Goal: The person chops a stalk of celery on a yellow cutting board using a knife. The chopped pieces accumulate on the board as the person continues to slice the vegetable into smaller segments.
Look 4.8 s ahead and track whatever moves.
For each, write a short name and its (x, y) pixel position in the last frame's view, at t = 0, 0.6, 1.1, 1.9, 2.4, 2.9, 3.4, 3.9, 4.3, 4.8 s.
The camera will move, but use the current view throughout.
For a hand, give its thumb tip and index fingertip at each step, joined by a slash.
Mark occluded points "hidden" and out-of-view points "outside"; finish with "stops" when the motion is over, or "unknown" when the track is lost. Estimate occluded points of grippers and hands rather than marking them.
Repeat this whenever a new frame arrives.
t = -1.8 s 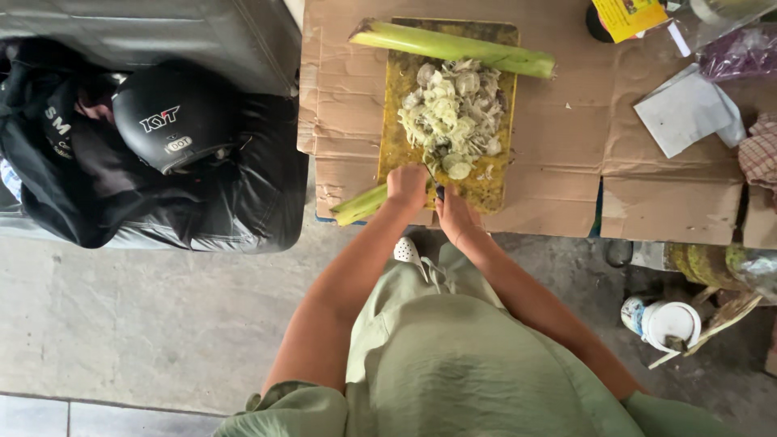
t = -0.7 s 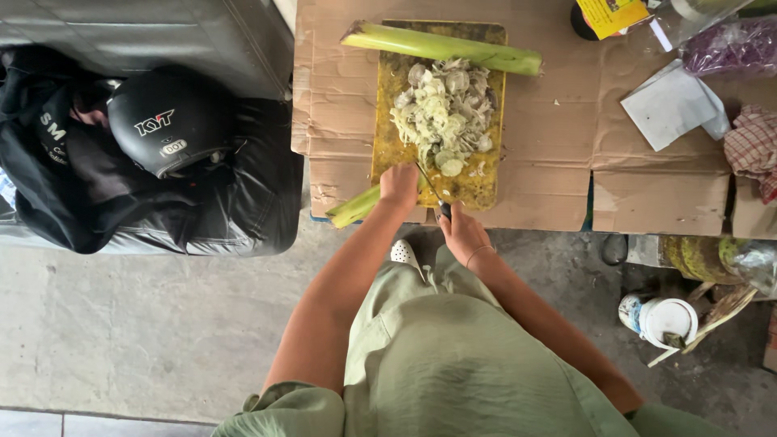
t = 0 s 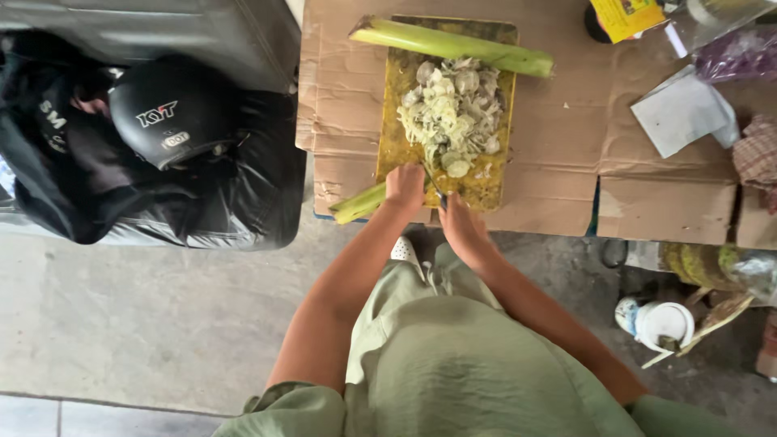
black-handled knife: (437, 189) (434, 182) (442, 195) (458, 201) (447, 198) (434, 180) (435, 185) (435, 180) (449, 193) (441, 197)
right hand: (439, 209)/(451, 201) (436, 198)/(445, 190) (445, 214)/(455, 203) (461, 219)/(471, 211) (452, 219)/(463, 204) (437, 199)/(448, 188) (438, 202)/(450, 191) (438, 198)/(448, 190) (453, 214)/(463, 205) (444, 218)/(457, 204)

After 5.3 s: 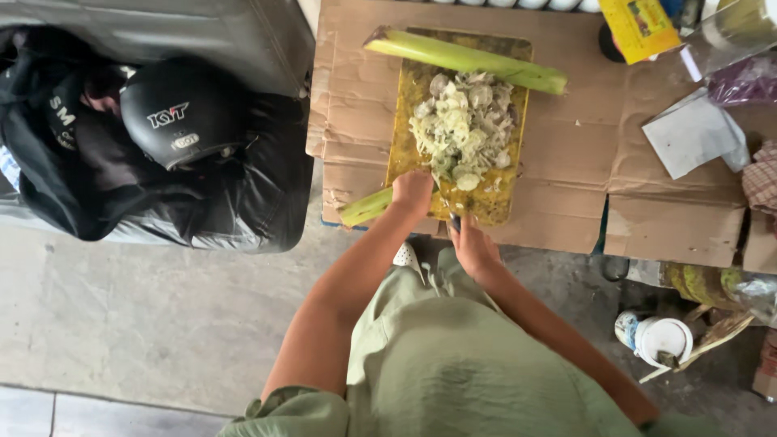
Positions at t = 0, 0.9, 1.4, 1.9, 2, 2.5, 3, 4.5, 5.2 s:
black-handled knife: (449, 210) (449, 194) (450, 206) (451, 211) (443, 195) (443, 196) (450, 202) (438, 185) (457, 203)
left hand: (422, 197)/(425, 187) (421, 192)/(421, 184) (425, 195)/(421, 183) (426, 198)/(424, 184) (424, 196)/(423, 182) (428, 199)/(423, 184) (423, 190)/(424, 183) (422, 192)/(424, 181) (424, 195)/(428, 162)
right hand: (452, 230)/(464, 216) (454, 216)/(462, 219) (451, 224)/(464, 216) (452, 229)/(466, 205) (447, 216)/(461, 194) (446, 217)/(458, 206) (453, 223)/(463, 221) (441, 204)/(452, 196) (460, 222)/(469, 220)

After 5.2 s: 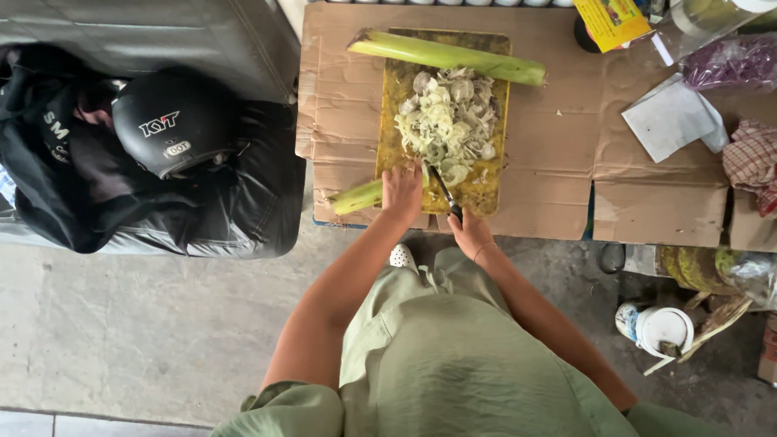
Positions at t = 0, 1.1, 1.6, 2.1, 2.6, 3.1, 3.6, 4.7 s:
black-handled knife: (447, 197) (449, 200) (444, 201) (433, 180) (440, 193) (449, 197) (443, 201) (443, 201)
left hand: (414, 190)/(416, 157) (413, 191)/(416, 169) (416, 191)/(417, 180) (419, 191)/(419, 178) (417, 187)/(419, 175) (414, 179)/(415, 159) (414, 188)/(413, 176) (415, 190)/(418, 182)
right hand: (450, 216)/(460, 213) (452, 222)/(462, 217) (449, 223)/(461, 212) (435, 196)/(446, 188) (443, 212)/(452, 205) (452, 214)/(460, 215) (448, 222)/(461, 213) (445, 220)/(457, 203)

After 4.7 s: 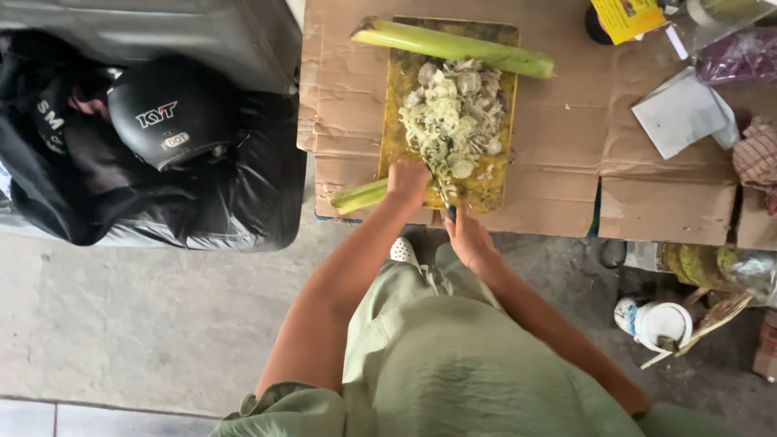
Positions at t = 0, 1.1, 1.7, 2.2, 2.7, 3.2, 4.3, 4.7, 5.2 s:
black-handled knife: (446, 200) (453, 199) (444, 193) (438, 186) (434, 184) (441, 192) stops
right hand: (447, 219)/(460, 202) (456, 216)/(467, 204) (451, 214)/(464, 210) (440, 201)/(452, 194) (438, 200)/(449, 188) (443, 211)/(452, 202) (450, 217)/(463, 214) (443, 209)/(456, 203) (443, 210)/(455, 196)

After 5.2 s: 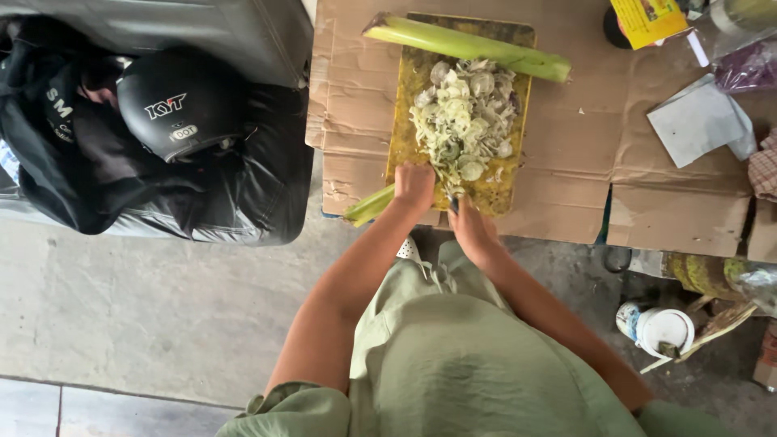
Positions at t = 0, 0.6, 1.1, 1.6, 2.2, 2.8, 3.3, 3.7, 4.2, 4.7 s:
black-handled knife: (449, 194) (448, 191) (446, 185) (452, 194) (439, 185) (445, 190) (446, 198) (442, 191) (453, 193) (471, 204)
right hand: (450, 212)/(463, 198) (451, 208)/(463, 194) (449, 205)/(461, 198) (458, 216)/(469, 212) (440, 201)/(452, 196) (448, 212)/(459, 204) (447, 214)/(458, 207) (445, 210)/(457, 205) (457, 213)/(467, 203) (483, 223)/(493, 208)

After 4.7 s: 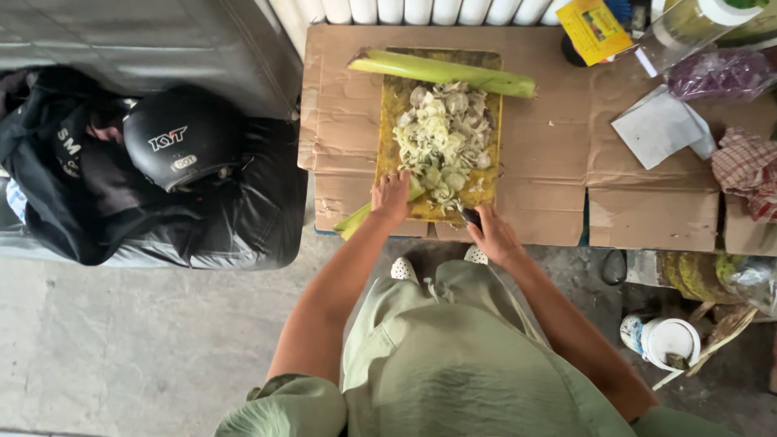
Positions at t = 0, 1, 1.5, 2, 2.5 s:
black-handled knife: (456, 208) (452, 177) (436, 174) (450, 194) (451, 196)
shorter pale green stalk: (379, 209) (381, 212) (381, 214) (387, 198) (389, 195)
left hand: (409, 207)/(405, 175) (407, 211)/(393, 177) (407, 209)/(398, 179) (412, 190)/(412, 174) (411, 187)/(421, 168)
right hand: (469, 224)/(478, 210) (470, 188)/(471, 176) (452, 188)/(452, 176) (458, 214)/(460, 197) (458, 216)/(464, 201)

